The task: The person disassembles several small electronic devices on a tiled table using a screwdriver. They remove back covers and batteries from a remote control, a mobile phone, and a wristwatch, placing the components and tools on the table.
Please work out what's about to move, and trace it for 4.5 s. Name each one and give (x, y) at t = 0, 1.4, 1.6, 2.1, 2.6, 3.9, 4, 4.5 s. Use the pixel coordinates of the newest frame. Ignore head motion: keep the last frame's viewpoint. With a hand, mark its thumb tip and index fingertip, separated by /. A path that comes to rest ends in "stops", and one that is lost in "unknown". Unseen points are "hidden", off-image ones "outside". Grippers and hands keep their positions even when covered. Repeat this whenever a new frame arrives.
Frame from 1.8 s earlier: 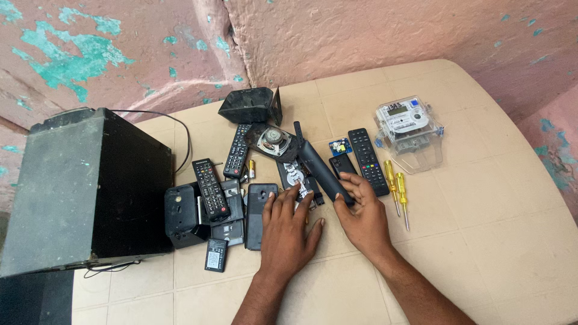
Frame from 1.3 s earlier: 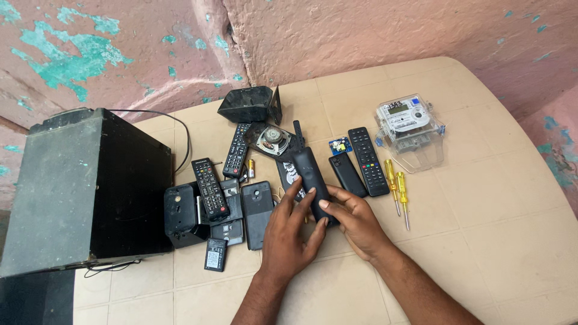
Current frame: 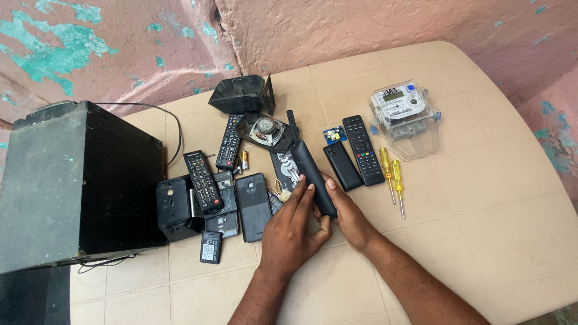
black remote control with rounded back: (312, 178) (335, 164) (321, 170) (316, 171) (316, 168) (305, 188) (307, 189) (311, 192)
left hand: (325, 220)/(311, 185) (329, 220)/(323, 199) (335, 217)/(328, 194) (336, 219)/(328, 193) (316, 211)/(313, 196) (287, 198)/(272, 184) (289, 200)/(273, 185) (303, 206)/(298, 190)
right hand: (331, 180)/(307, 171) (353, 166)/(331, 174) (343, 173)/(320, 177) (338, 176)/(321, 171) (330, 180)/(318, 169) (321, 193)/(323, 176) (324, 195)/(323, 175) (326, 197)/(334, 162)

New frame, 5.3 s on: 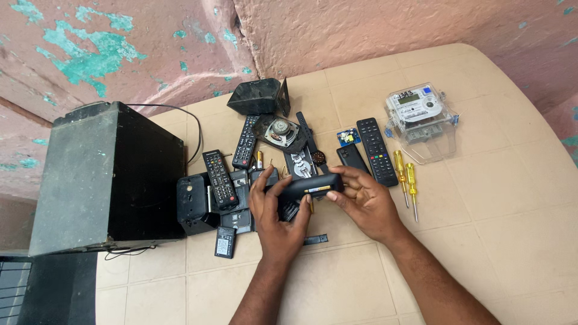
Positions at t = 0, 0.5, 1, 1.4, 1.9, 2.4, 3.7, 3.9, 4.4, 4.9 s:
black remote control with rounded back: (309, 187) (303, 194) (303, 194) (304, 193) (302, 192) (309, 188) (319, 190) (320, 190) (321, 189) (329, 184)
left hand: (307, 199)/(289, 179) (311, 205)/(294, 185) (313, 203)/(297, 186) (307, 202)/(296, 185) (313, 201)/(293, 183) (315, 198)/(300, 187) (321, 207)/(314, 186) (321, 205)/(316, 187) (320, 201)/(314, 185) (329, 208)/(326, 188)
right hand: (332, 196)/(332, 167) (326, 203)/(317, 187) (326, 203)/(316, 186) (323, 202)/(312, 184) (326, 198)/(318, 178) (338, 189)/(329, 172) (335, 191)/(344, 158) (334, 191)/(342, 158) (344, 180)/(346, 163) (402, 169)/(408, 158)

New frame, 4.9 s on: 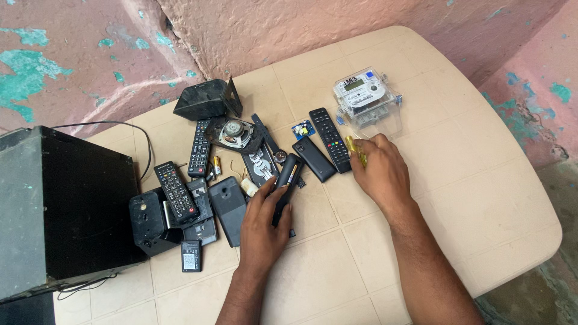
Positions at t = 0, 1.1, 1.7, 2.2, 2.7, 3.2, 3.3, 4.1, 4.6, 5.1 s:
black remote control with rounded back: (285, 183) (283, 195) (290, 180) (296, 182) (293, 181) stops
yellow-handled screwdriver: (357, 153) (252, 190) (275, 193) (247, 205) (256, 202) (260, 199) (257, 199) (256, 196) (265, 192) (246, 171)
dark phone back cover: (229, 209) (229, 209) (226, 221) (242, 241) (224, 244) stops
left hand: (289, 207)/(283, 188) (256, 196)/(251, 186) (278, 203)/(272, 192) (254, 205)/(245, 201) (262, 202)/(255, 196) (264, 200)/(260, 194) (262, 200)/(259, 190) (262, 200)/(258, 187) (269, 191)/(267, 181) (253, 176)/(258, 171)
right hand: (355, 157)/(360, 145) (299, 189)/(313, 172) (281, 200)/(292, 169) (287, 193)/(299, 156) (288, 192)/(294, 167) (291, 191)/(297, 167) stops

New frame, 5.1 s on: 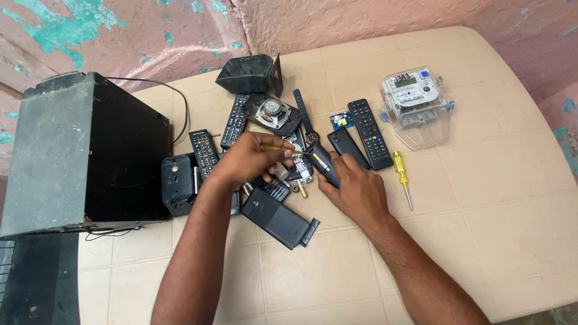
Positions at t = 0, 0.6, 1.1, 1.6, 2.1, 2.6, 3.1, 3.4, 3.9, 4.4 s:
yellow-handled screwdriver: (282, 149) (275, 154) (275, 156) (287, 160) (276, 161) (290, 163) (292, 164) (278, 159) (295, 185) (278, 183)
left hand: (288, 155)/(292, 151) (279, 158)/(286, 153) (277, 160)/(284, 155) (287, 165)/(288, 157) (275, 162)/(282, 160) (291, 167)/(290, 162) (293, 165)/(301, 162) (286, 162)/(290, 154) (302, 188)/(298, 180) (288, 182)/(285, 173)

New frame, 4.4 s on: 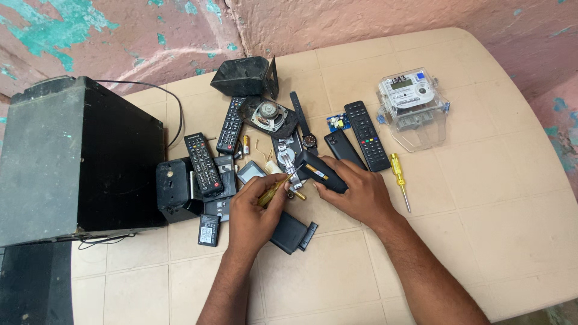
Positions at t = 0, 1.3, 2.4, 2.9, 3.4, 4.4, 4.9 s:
black remote control with rounded back: (323, 173) (319, 179) (320, 184) (322, 174) (318, 174) (321, 171) (324, 173)
yellow-handled screwdriver: (277, 187) (274, 185) (283, 180) (259, 178) hidden hidden (261, 223)
left hand: (287, 186)/(285, 176) (287, 185)/(282, 179) (275, 183)/(279, 180) (270, 179)/(268, 172) (309, 178)/(293, 147) (313, 175)/(298, 162) (318, 175)/(297, 162)
right hand: (318, 186)/(323, 158) (317, 192)/(318, 163) (317, 199)/(314, 170) (318, 187)/(321, 159) (315, 192)/(318, 154) (318, 186)/(321, 152) (317, 187)/(323, 153)

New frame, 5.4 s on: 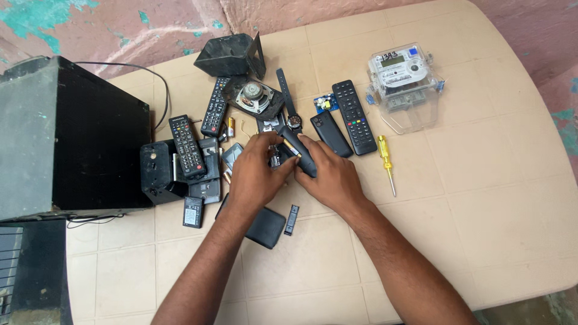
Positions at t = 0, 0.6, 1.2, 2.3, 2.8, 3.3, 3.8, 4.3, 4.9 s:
black remote control with rounded back: (299, 153) (300, 153) (300, 151) (302, 151) (289, 160) (302, 151) (279, 169) (284, 164) (291, 156)
left hand: (295, 161)/(279, 139) (281, 142)/(277, 141) (283, 155)/(274, 141) (281, 169)/(270, 156) (278, 164)/(266, 146) (277, 164)/(271, 142) (247, 147)/(282, 141) (270, 157)/(276, 138) (276, 164)/(250, 138)
right hand: (296, 170)/(301, 135) (297, 167)/(300, 135) (296, 166)/(305, 133) (295, 167)/(303, 134) (291, 177)/(295, 139) (314, 155)/(321, 130) (281, 197)/(273, 191) (280, 188)/(280, 171) (302, 164)/(304, 149)

